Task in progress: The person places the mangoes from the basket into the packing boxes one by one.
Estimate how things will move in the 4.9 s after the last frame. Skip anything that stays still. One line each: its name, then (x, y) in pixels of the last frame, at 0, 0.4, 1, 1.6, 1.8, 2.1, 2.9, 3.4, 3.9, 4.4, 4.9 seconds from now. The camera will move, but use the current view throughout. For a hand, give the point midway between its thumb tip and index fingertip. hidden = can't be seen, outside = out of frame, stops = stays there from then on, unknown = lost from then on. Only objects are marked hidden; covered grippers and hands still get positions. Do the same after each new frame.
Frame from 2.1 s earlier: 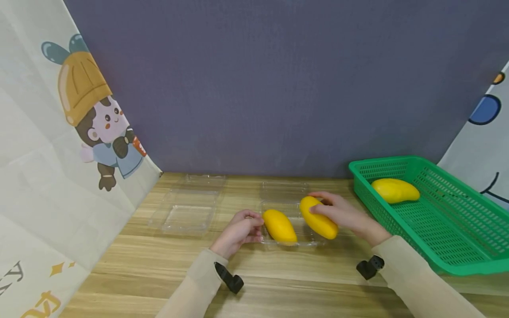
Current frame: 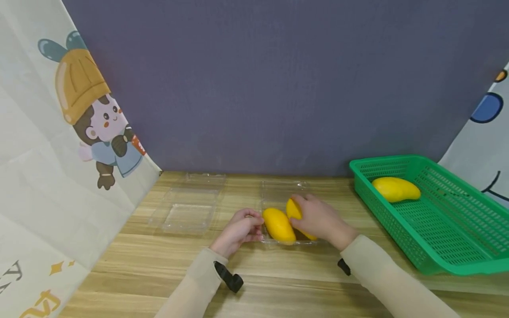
right hand: (293, 209) (294, 211) (298, 212) (301, 204) (303, 200) (307, 192) (320, 187) (320, 192) (317, 199) (318, 197) (320, 196)

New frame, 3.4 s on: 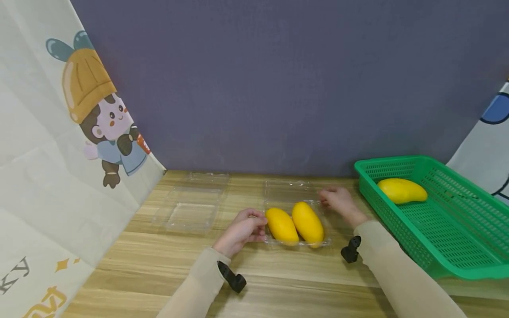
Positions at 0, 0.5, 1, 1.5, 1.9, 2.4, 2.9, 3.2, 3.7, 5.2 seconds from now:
right hand: (324, 192) (320, 199) (322, 198) (324, 196) (326, 198) (327, 199) (329, 197) (330, 193) (330, 197) (329, 214)

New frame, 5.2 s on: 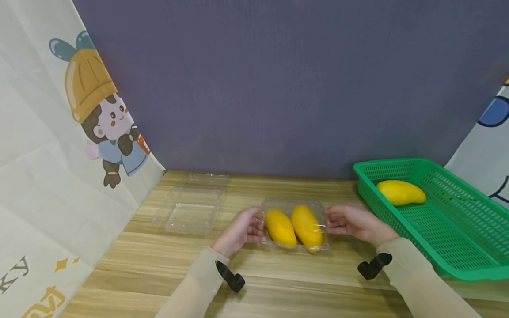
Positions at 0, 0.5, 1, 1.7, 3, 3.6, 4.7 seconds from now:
yellow mango: (307, 227) (307, 227) (307, 227) (306, 227) (301, 219) stops
yellow mango: (281, 228) (281, 228) (281, 228) (279, 228) (275, 222) stops
clear plastic clamshell box: (295, 225) (294, 225) (294, 225) (294, 226) (289, 219) stops
right hand: (328, 215) (326, 216) (327, 221) (330, 232) (322, 222) (323, 238) (321, 238)

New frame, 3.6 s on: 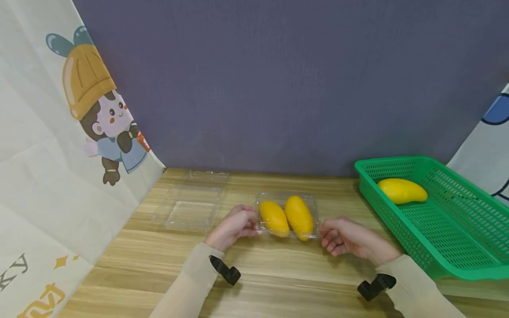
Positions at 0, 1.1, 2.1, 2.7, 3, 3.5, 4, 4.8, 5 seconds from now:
yellow mango: (299, 217) (299, 215) (299, 215) (300, 215) (300, 214) (302, 212) (302, 211) (302, 203) (302, 201)
yellow mango: (274, 219) (274, 217) (275, 217) (275, 216) (275, 214) (277, 214) (277, 213) (279, 204) (280, 202)
clear plastic clamshell box: (288, 216) (288, 214) (287, 214) (288, 214) (289, 213) (290, 211) (290, 210) (291, 202) (291, 200)
left hand: (259, 218) (259, 218) (259, 220) (259, 219) (260, 218) (262, 217) (263, 217) (258, 216) (251, 211)
right hand: (323, 237) (321, 237) (321, 237) (320, 238) (322, 233) (302, 215) (291, 215) (293, 206) (294, 203)

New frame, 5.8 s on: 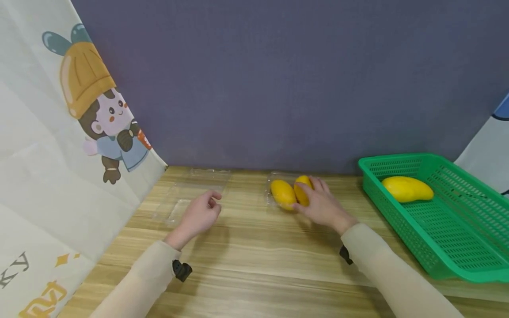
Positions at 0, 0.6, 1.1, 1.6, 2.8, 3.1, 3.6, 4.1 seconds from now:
yellow mango: (305, 193) (306, 190) (307, 188) (308, 185) stops
yellow mango: (283, 194) (284, 192) (285, 190) (286, 188) stops
clear plastic clamshell box: (294, 192) (296, 189) (296, 187) (297, 185) stops
clear plastic clamshell box: (196, 199) (196, 199) (196, 199) (196, 199) (197, 200) (199, 200) (207, 202) (223, 205)
left hand: (221, 203) (202, 197) (183, 196) (169, 194) (166, 198) (166, 197) (177, 200) (193, 203)
right hand: (297, 195) (298, 192) (299, 190) (300, 186) (303, 181) (299, 179) (284, 185) (297, 178)

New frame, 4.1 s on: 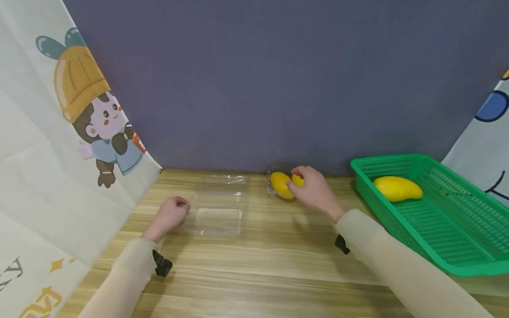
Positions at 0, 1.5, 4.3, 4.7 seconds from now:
clear plastic clamshell box: (219, 207) (234, 213) stops
large yellow mango: (397, 188) (397, 188) (407, 199) (406, 202)
left hand: (189, 205) (204, 213) stops
right hand: (292, 179) (369, 147) (396, 193) (399, 196)

